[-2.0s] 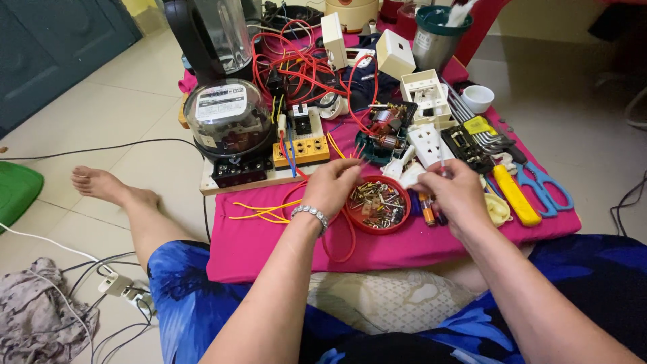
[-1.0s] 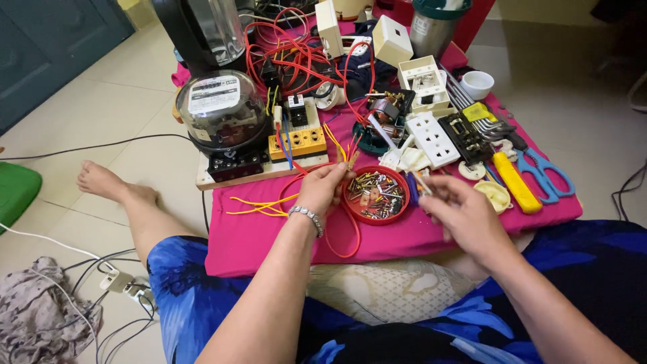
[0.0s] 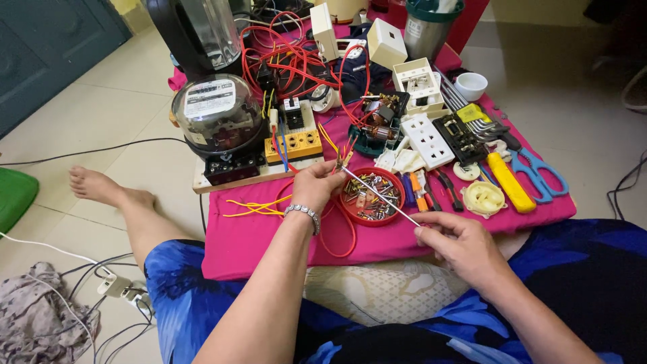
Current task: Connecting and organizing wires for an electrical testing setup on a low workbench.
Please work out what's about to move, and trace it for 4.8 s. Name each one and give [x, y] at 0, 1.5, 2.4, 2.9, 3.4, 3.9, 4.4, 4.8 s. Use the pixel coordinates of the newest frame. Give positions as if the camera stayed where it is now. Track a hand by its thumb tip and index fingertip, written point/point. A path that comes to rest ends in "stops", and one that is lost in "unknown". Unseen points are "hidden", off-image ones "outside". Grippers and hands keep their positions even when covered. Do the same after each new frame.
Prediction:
right hand: [422, 236]/[415, 224] [425, 223]/[407, 225] [415, 227]/[402, 217] [412, 231]/[403, 217] [423, 237]/[421, 217] [433, 223]/[416, 231] [426, 233]/[417, 218] [427, 239]/[420, 217]

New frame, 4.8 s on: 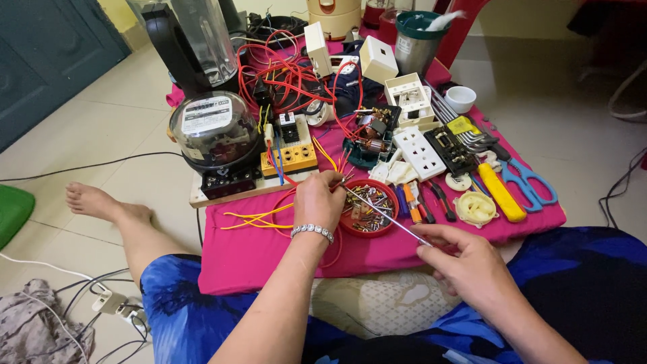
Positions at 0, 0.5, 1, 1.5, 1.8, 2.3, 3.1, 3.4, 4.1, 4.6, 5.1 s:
right hand: [421, 253]/[414, 231] [422, 249]/[418, 230] [432, 245]/[420, 232] [431, 246]/[424, 232] [428, 249]/[424, 232] [432, 248]/[422, 232] [429, 246]/[435, 242] [428, 242]/[428, 249] [423, 244]/[422, 249] [429, 239]/[420, 260] [421, 246]/[420, 255]

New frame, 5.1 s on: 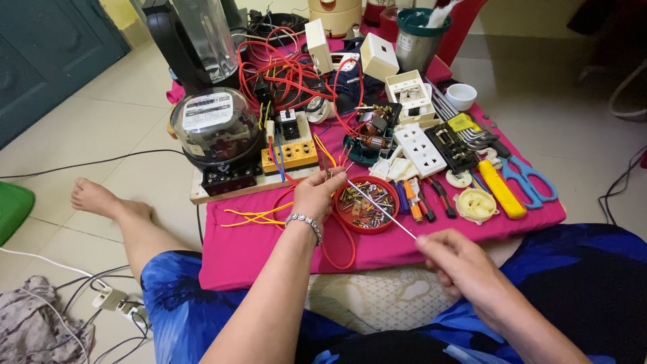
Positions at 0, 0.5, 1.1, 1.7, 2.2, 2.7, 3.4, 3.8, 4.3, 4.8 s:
long screwdriver with red handle: [408, 233] [410, 236] [410, 235] [407, 234] [404, 234] [425, 229] [418, 231] [411, 229] [403, 232] [405, 232]
left hand: [341, 175]/[341, 171] [342, 178]/[343, 173] [341, 176]/[342, 174] [344, 177]/[346, 174] [340, 176]/[339, 173] [342, 183]/[339, 183] [349, 190]/[333, 171] [344, 181]/[341, 175] [333, 174]/[338, 175] [328, 171]/[338, 178]
right hand: [421, 243]/[421, 252] [416, 250]/[423, 251] [422, 248]/[419, 255] [425, 245]/[412, 246] [421, 242]/[411, 250] [440, 236]/[426, 242] [434, 239]/[421, 241] [429, 241]/[415, 243] [421, 247]/[408, 245] [422, 246]/[410, 245]

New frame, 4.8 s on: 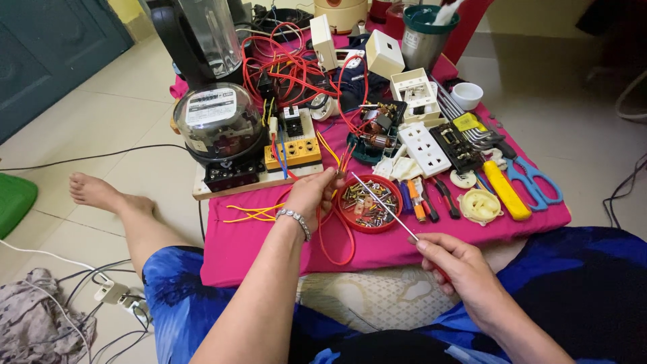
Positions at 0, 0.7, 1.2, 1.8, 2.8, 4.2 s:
left hand: [330, 168]/[341, 175] [335, 172]/[334, 174] [340, 173]/[343, 177] [333, 170]/[327, 166] [340, 176]/[340, 169] [344, 176]/[343, 170]
right hand: [425, 245]/[412, 244] [426, 240]/[410, 241] [428, 239]/[412, 240] [422, 243]/[410, 240] [420, 243]/[407, 232] [430, 233]/[414, 229]

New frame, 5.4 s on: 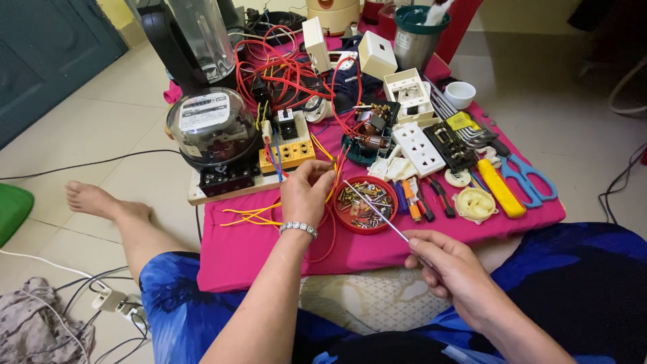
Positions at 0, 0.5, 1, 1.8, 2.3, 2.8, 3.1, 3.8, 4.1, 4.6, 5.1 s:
left hand: [331, 175]/[329, 169] [318, 169]/[320, 164] [325, 165]/[333, 166] [328, 168]/[337, 170] [336, 173]/[343, 170] [337, 177]/[342, 178] [337, 177]/[340, 179] [339, 178]/[341, 185] stops
right hand: [417, 242]/[402, 237] [413, 245]/[398, 240] [414, 244]/[400, 235] [412, 244]/[400, 232] [429, 241]/[414, 253] [420, 248]/[400, 241] [412, 252]/[407, 236] [419, 256]/[410, 239] [421, 247]/[409, 238] [418, 256]/[410, 243] [417, 259]/[410, 241]

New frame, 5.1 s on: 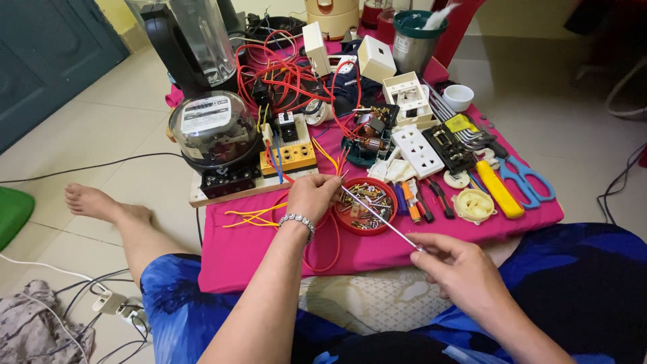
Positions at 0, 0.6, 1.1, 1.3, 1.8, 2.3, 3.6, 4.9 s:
right hand: [416, 259]/[409, 242] [416, 256]/[410, 233] [417, 252]/[413, 229] [417, 252]/[412, 240] [420, 251]/[415, 230] [418, 255]/[415, 229] [420, 253]/[418, 231] [421, 255]/[419, 235]

